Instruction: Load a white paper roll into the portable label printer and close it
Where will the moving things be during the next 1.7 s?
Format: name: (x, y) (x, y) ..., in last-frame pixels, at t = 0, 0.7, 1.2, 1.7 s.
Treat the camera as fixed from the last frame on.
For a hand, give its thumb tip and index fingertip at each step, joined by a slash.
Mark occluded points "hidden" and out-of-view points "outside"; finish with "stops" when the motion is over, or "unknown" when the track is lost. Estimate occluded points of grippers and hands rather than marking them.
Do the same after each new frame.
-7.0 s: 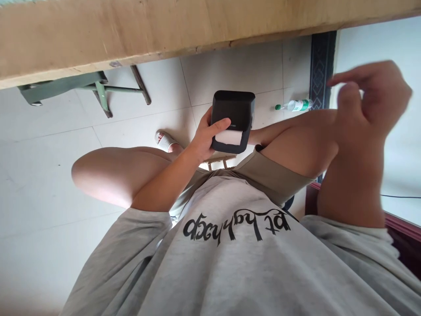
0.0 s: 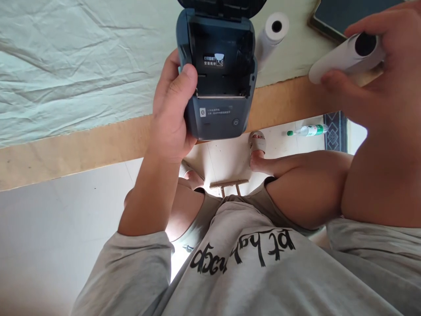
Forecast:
white paper roll with wide black core: (345, 58) (334, 41) (284, 28) (236, 40)
left hand: (190, 55)/(201, 50) (190, 53)/(209, 46) (192, 61)/(208, 52) (197, 62)/(206, 50)
right hand: (401, 17)/(374, 13) (344, 47)/outside unknown

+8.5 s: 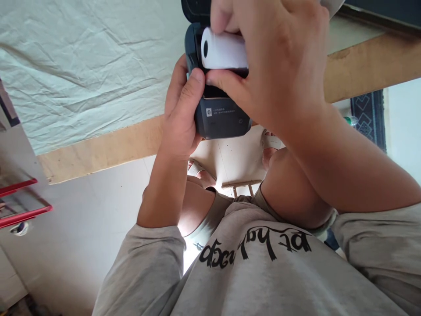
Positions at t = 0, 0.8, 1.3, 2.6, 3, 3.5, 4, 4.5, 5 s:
dark portable label printer: (219, 88) (217, 80) (222, 81) (215, 73) (214, 76) (216, 78) (218, 78) (224, 86) (218, 80)
white paper roll with narrow core: (225, 50) (217, 81) (226, 83) (222, 110) (218, 111) (216, 109) (225, 73) (228, 83) (287, 28)
left hand: (198, 61)/(223, 60) (215, 84)/(202, 39) (220, 109)/(206, 41) (169, 60)/(191, 14) (169, 51)/(222, 64) (170, 41)/(206, 68) (193, 63)/(211, 73) (187, 56)/(212, 89) (179, 53)/(213, 76)
right hand: (213, 84)/(206, 31) (215, 103)/(221, 110) outside (229, 77)/(229, 9) (229, 90)/(222, 6) (233, 91)/outside outside/(242, 25) (233, 97)/(224, 54) outside

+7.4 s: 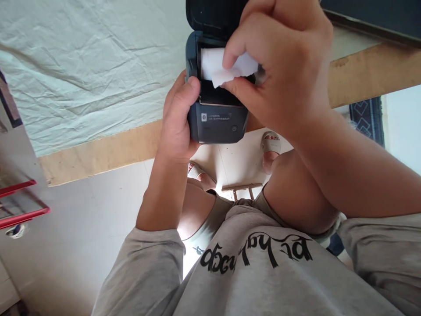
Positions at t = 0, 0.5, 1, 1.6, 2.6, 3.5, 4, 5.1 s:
dark portable label printer: (219, 90) (217, 89) (221, 88) (217, 88) (217, 77) (206, 95) (216, 89) (217, 89)
white paper roll with wide black core: (222, 64) (219, 90) (225, 119) (220, 124) (220, 92) (232, 85) outside (335, 10)
white paper roll with narrow core: hidden hidden (273, 49) (273, 49) (273, 49) (273, 49) (273, 49) (265, 71)
left hand: (192, 61)/(212, 85) (216, 103)/(209, 56) (218, 104)/(203, 53) (205, 93)/(200, 60) (186, 74)/(202, 70) (187, 74)/(207, 76) (187, 71)/(205, 73) (187, 68)/(206, 69)
right hand: (229, 71)/(228, 60) (239, 88)/(232, 84) unknown

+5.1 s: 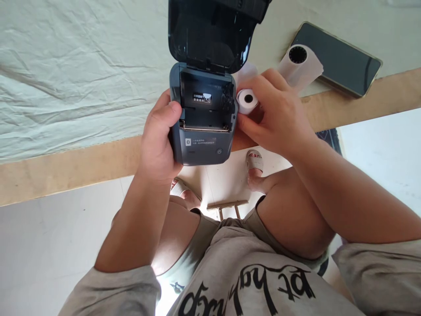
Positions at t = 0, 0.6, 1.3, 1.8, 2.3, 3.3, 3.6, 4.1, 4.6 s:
white paper roll with narrow core: (247, 102) (247, 99) (250, 98) (252, 97) (219, 88) (217, 117) (217, 141) (210, 149) (210, 149)
left hand: (174, 93)/(194, 95) (175, 94)/(193, 96) (171, 97)/(193, 95) (173, 98)/(195, 97) (181, 105)/(195, 95) (209, 141)/(192, 74) (206, 138)/(189, 75) (201, 117)/(199, 99) (199, 114)/(197, 98)
right hand: (240, 117)/(237, 99) (243, 115)/(234, 94) (246, 118)/(237, 94) (248, 113)/(234, 84) (225, 100)/(215, 84) (267, 65)/(262, 31) (221, 110)/(223, 65) (212, 130)/(211, 67) (208, 122)/(215, 66)

